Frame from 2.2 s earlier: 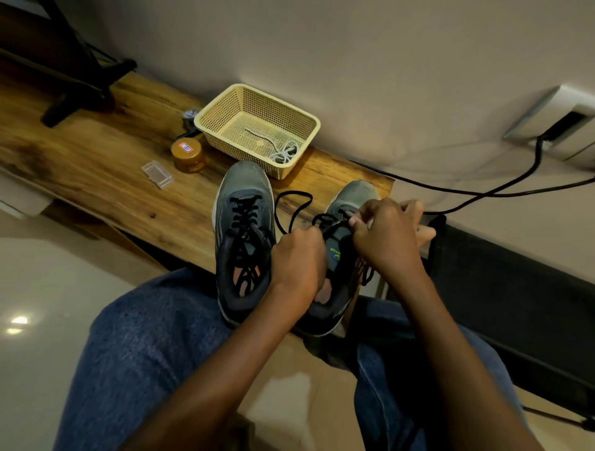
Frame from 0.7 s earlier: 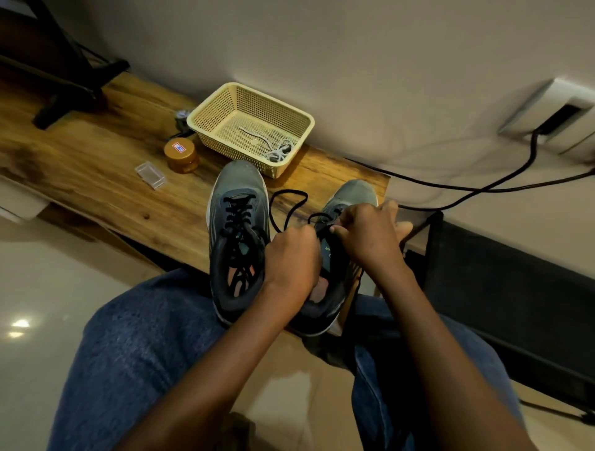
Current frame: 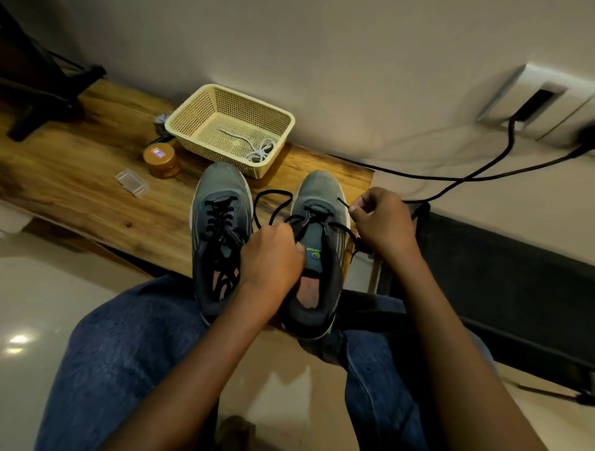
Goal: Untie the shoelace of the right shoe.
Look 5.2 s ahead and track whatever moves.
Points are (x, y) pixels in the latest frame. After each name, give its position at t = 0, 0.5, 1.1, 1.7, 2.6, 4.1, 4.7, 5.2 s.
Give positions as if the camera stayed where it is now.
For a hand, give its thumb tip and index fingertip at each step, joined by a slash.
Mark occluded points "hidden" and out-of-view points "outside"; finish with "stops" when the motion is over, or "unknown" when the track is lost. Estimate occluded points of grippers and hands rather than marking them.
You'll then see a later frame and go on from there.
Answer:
left hand: (296, 235)/(285, 232) (313, 230)/(320, 203) (302, 208)/(301, 209) (315, 211)/(309, 213) (316, 215)/(311, 211) (319, 216)/(311, 204) (318, 217)/(315, 206) (310, 216)/(308, 202)
right hand: (352, 204)/(351, 209) (334, 214)/(340, 216) (322, 234)/(333, 233) stops

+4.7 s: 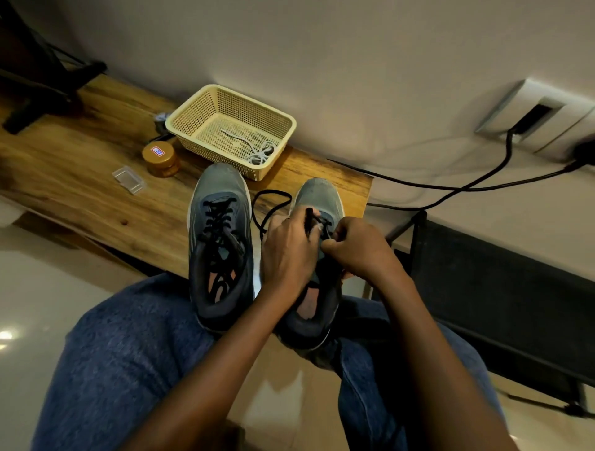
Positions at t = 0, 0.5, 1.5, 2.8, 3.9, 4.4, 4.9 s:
black shoelace: (315, 219) (311, 221) (288, 200) (317, 226) (317, 224) (316, 221) (303, 214)
left hand: (317, 222)/(314, 210) (309, 220)/(307, 206) (285, 199)/(274, 170) (323, 231)/(321, 216) (321, 226)/(318, 214) (318, 224)/(315, 211) (300, 218)/(297, 203)

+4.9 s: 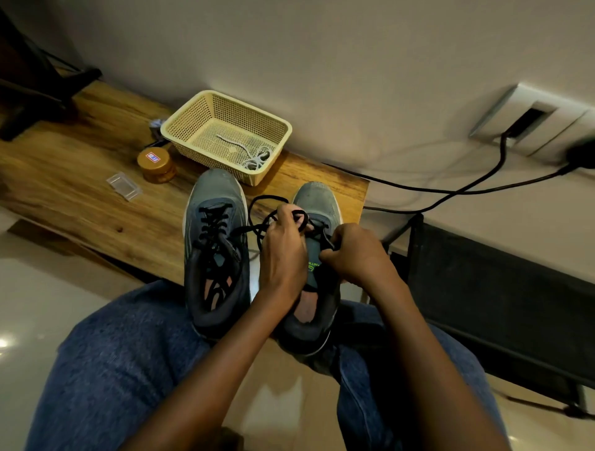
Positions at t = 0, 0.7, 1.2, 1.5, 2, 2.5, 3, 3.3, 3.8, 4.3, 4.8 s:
black shoelace: (299, 219) (304, 225) (301, 219) (313, 229) (301, 222) (271, 202) (311, 225) (311, 224) (304, 225) (295, 223) (297, 221)
left hand: (296, 223)/(293, 208) (300, 231)/(305, 214) (294, 219)/(295, 215) (314, 236)/(318, 224) (295, 225)/(296, 213) (264, 180)/(252, 157) (313, 249)/(306, 197) (300, 235)/(293, 200) (300, 243)/(295, 216) (296, 242)/(292, 232) (289, 241)/(288, 237)
right hand: (319, 252)/(328, 246) (321, 251)/(328, 246) (321, 252)/(331, 244) (322, 251)/(330, 248) (325, 251)/(331, 245) (326, 231)/(334, 229) (310, 232)/(312, 224) (326, 214)/(330, 218) (315, 222)/(321, 220) (305, 232)/(316, 220) (326, 203)/(330, 206)

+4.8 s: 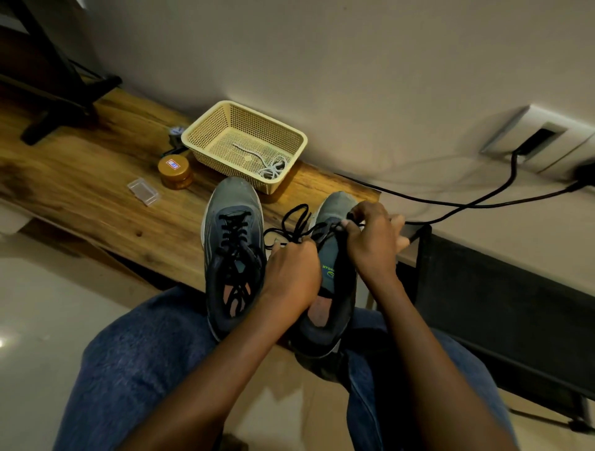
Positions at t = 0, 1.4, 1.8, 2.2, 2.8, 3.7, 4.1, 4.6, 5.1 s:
right hand: (344, 214)/(349, 217) (327, 233)/(330, 228) (335, 229)/(341, 226) (353, 216)/(358, 213) (343, 215)/(346, 214) (334, 233)/(339, 230) (344, 216)/(346, 217) (350, 208)/(350, 216) (362, 203)/(355, 216)

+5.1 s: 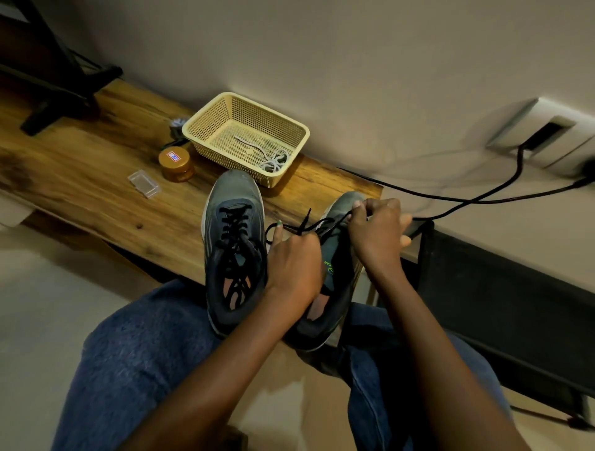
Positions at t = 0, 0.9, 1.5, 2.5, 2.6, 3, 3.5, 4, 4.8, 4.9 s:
grey and black sneaker: (332, 271) (327, 269) (327, 270) (328, 271) (330, 272) (329, 273) (330, 273) (326, 265) (318, 267) (320, 268)
left hand: (315, 246)/(314, 244) (312, 248)/(307, 245) (313, 247)/(309, 246) (315, 248)/(309, 246) (313, 247)/(308, 248) (313, 247)/(309, 249) (316, 246)/(310, 250) (313, 242)/(300, 206) (331, 219)/(332, 209) (332, 221)/(332, 211)
right hand: (362, 197)/(356, 209) (329, 226)/(338, 240) (330, 226)/(334, 234) (333, 225)/(337, 236) (345, 220)/(350, 229) (335, 228)/(344, 234) (328, 232)/(338, 238) (368, 219)/(364, 221) (325, 233)/(335, 216) (329, 236)/(336, 216)

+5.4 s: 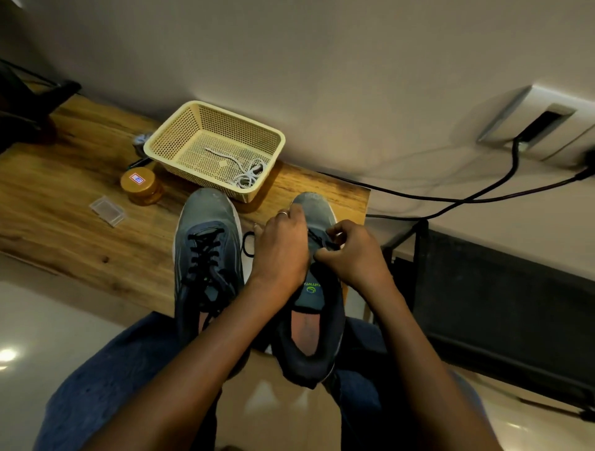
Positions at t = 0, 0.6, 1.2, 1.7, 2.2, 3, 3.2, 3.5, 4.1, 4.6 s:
black shoelace: (316, 239) (317, 237) (317, 233) (315, 236) (311, 227) (316, 233) (316, 232) (318, 237) (322, 236) (322, 228)
left hand: (297, 229)/(300, 215) (309, 224)/(306, 219) (308, 215)/(305, 214) (313, 226)/(310, 221) (292, 210)/(294, 208) (303, 214)/(303, 209) (303, 219)/(305, 209) (314, 225)/(315, 220) (317, 236)/(323, 220) (314, 212)/(310, 209)
right hand: (315, 249)/(327, 229) (316, 242)/(327, 227) (316, 240)/(331, 222) (311, 242)/(324, 222) (319, 243)/(330, 220) (317, 241)/(325, 222) (316, 243)/(329, 221) (315, 243)/(326, 224) (314, 241)/(327, 225) (321, 238)/(329, 219)

